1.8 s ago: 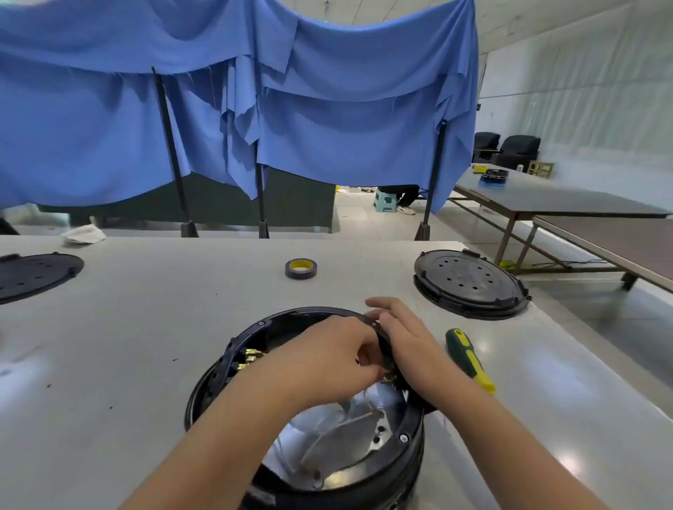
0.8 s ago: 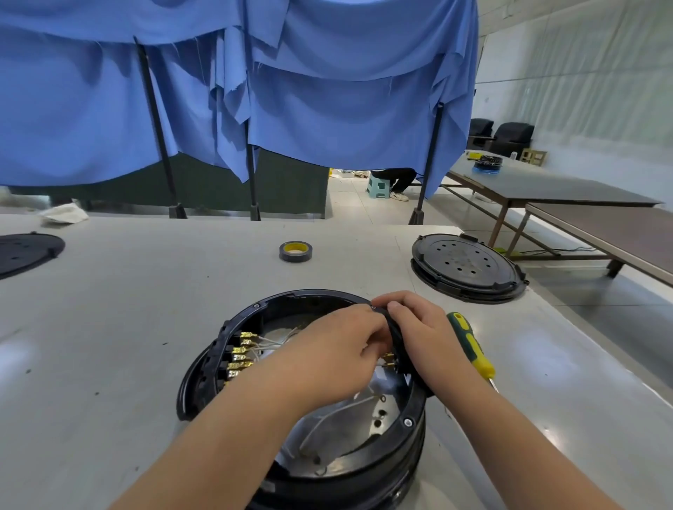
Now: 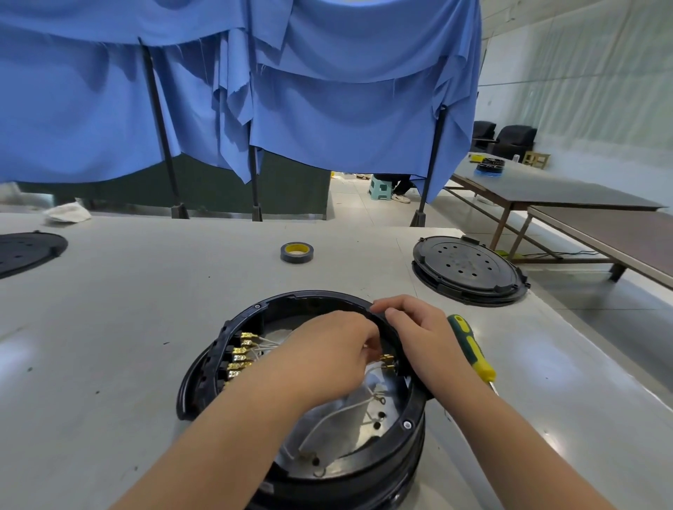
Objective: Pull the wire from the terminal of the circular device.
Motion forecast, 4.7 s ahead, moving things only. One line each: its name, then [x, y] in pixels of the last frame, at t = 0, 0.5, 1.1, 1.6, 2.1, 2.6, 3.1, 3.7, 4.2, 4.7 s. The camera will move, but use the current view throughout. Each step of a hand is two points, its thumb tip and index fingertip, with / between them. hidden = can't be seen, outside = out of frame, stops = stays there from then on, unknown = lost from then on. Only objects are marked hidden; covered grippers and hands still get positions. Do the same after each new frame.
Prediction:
left hand: [371, 343]/[377, 353] [371, 349]/[377, 351] [382, 357]/[380, 348] [378, 357]/[376, 346] [385, 355]/[381, 344] [376, 349]/[382, 340] [377, 353]/[377, 357] [352, 338]/[360, 344] [372, 312]/[376, 321] [367, 323]/[370, 328]
right hand: [389, 312]/[369, 311] [388, 314]/[369, 312] [388, 313]/[368, 312] [386, 314]/[368, 311] [385, 331]/[367, 312] [384, 331]/[365, 316] [381, 327]/[373, 293] [381, 327]/[370, 294] [377, 322]/[366, 308] [368, 313]/[365, 319]

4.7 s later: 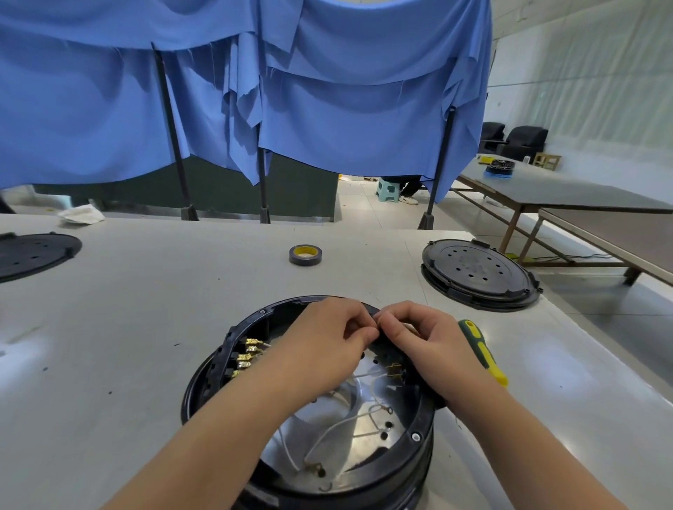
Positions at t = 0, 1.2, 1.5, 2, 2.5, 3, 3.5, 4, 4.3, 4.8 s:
short white wire with brass connector: [376, 325] [392, 305] [387, 307] hidden hidden hidden hidden hidden hidden hidden
white wire with brass connector and ring end: [370, 372] [370, 372] [370, 372] [396, 368] hidden hidden hidden hidden hidden [396, 333]
left hand: [377, 327]/[380, 333] [362, 343]/[357, 304] [376, 344]/[376, 323] [394, 360]/[389, 370] [399, 354]/[391, 363] [391, 353]/[391, 359] [391, 355]/[387, 361] [389, 350]/[389, 359] [383, 350]/[384, 363] [396, 315]/[398, 327]
right hand: [378, 318]/[374, 324] [414, 297]/[410, 303] [402, 304]/[397, 301] [386, 318]/[377, 310] [387, 320]/[379, 312] stops

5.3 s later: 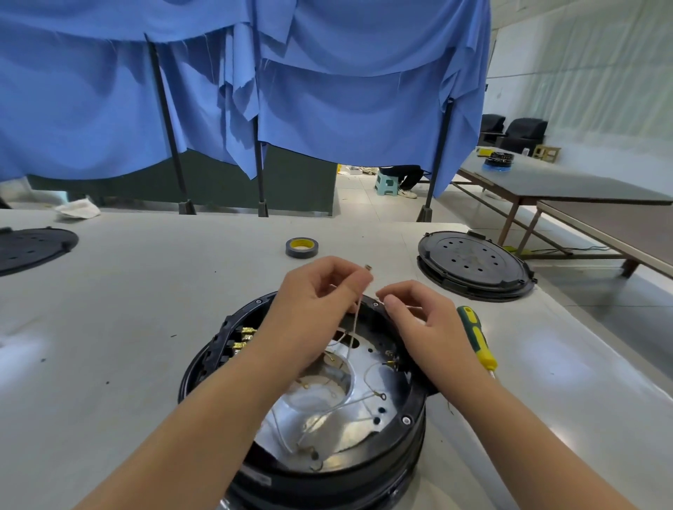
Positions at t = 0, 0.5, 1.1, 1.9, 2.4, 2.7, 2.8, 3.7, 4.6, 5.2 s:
white wire with brass connector and ring end: [356, 315] [364, 307] [387, 301] hidden hidden hidden hidden hidden hidden hidden
long bent white wire with brass connector: [342, 406] [342, 406] [390, 355] [391, 361] [392, 358] [391, 360] [390, 359] [391, 359] [361, 388] [361, 424]
left hand: [368, 272]/[372, 282] [347, 267]/[354, 275] [396, 351]/[385, 347] [396, 353]/[386, 358] [395, 355]/[390, 367] [394, 357]/[389, 368] [394, 361]/[387, 372] [393, 357]/[389, 365] [405, 359]/[410, 361] [297, 297]/[314, 286]
right hand: [387, 297]/[375, 296] [360, 308]/[358, 313] [402, 314]/[397, 319] [380, 302]/[370, 298] [382, 317]/[371, 307] [383, 317]/[371, 305] [383, 317]/[372, 304] [383, 317]/[374, 301] [383, 316]/[378, 295] [383, 314]/[380, 294]

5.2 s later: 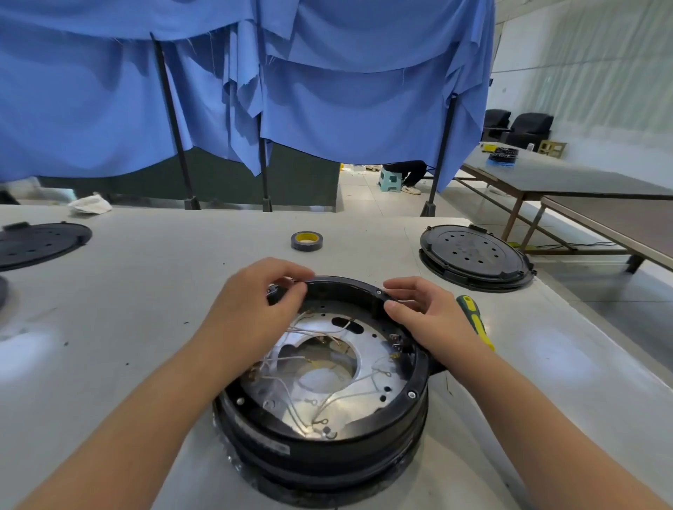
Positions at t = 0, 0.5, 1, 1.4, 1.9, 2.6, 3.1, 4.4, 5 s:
thin white wire with brass connector: hidden [303, 332] [303, 332] [294, 331] [288, 329] stops
left hand: [303, 284]/[320, 274] [253, 312]/[268, 288] [259, 320]/[272, 296] [269, 318]/[282, 295] [268, 314]/[279, 297] [267, 315]/[280, 298] [267, 315]/[280, 298] stops
right hand: [385, 302]/[382, 283] [394, 304]/[390, 288] [392, 299]/[386, 292] [290, 319]/[290, 318] [290, 327]/[276, 324] [293, 323]/[279, 325] [293, 322]/[279, 325] [281, 329]/[280, 327] [285, 329]/[280, 328]

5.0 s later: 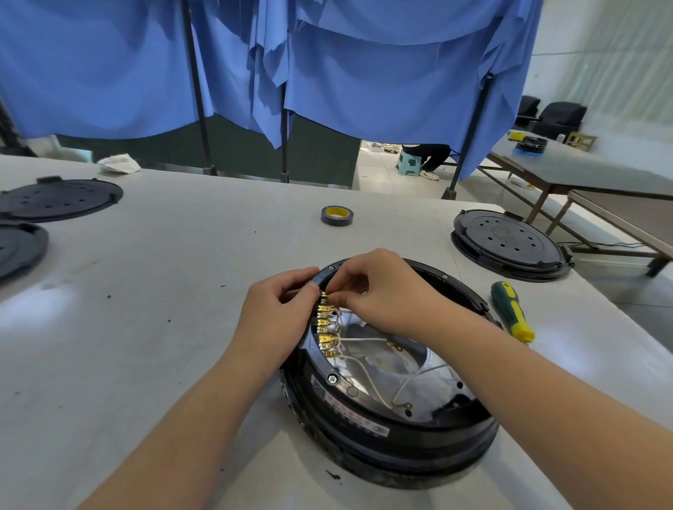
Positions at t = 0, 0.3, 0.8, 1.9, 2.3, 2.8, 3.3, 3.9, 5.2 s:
thin white wire with brass connector: [329, 295] [392, 287] [405, 236] [424, 255] hidden hidden hidden hidden hidden
thin white wire with brass connector: hidden hidden [367, 313] [367, 313] [367, 313] [335, 302] [330, 311] [329, 306] [329, 305]
right hand: [329, 298]/[324, 296] [331, 290]/[329, 288] [368, 238]/[364, 238] [402, 269]/[400, 268] [410, 247]/[404, 244] [332, 286]/[324, 292] [319, 313]/[314, 307] [317, 310]/[318, 314] [319, 310]/[322, 314]

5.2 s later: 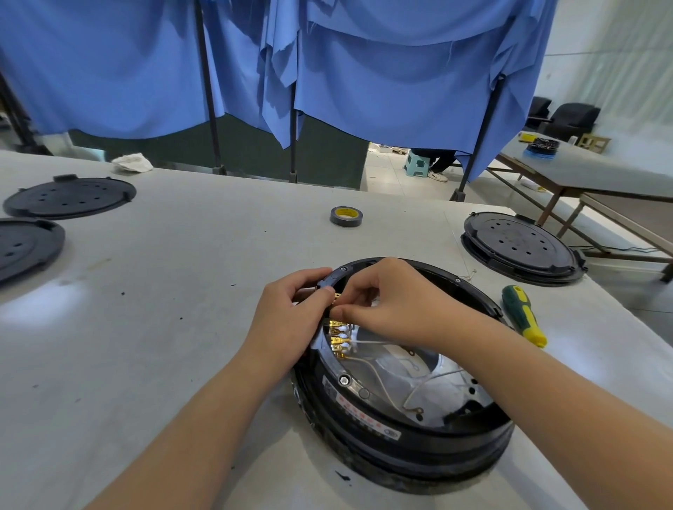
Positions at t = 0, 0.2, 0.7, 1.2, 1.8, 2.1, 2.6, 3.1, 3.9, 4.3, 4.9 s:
thin white wire with brass connector: [340, 306] [339, 306] [340, 306] [372, 309] [475, 266] hidden hidden hidden hidden hidden hidden
right hand: [329, 311]/[333, 315] [330, 313]/[333, 315] [331, 310]/[334, 315] [346, 294]/[347, 298] [442, 244]/[445, 253] [446, 284]/[444, 285] [417, 226]/[413, 228] [324, 327]/[326, 329] [322, 325]/[335, 332] [327, 325]/[336, 333] [328, 325]/[338, 333]

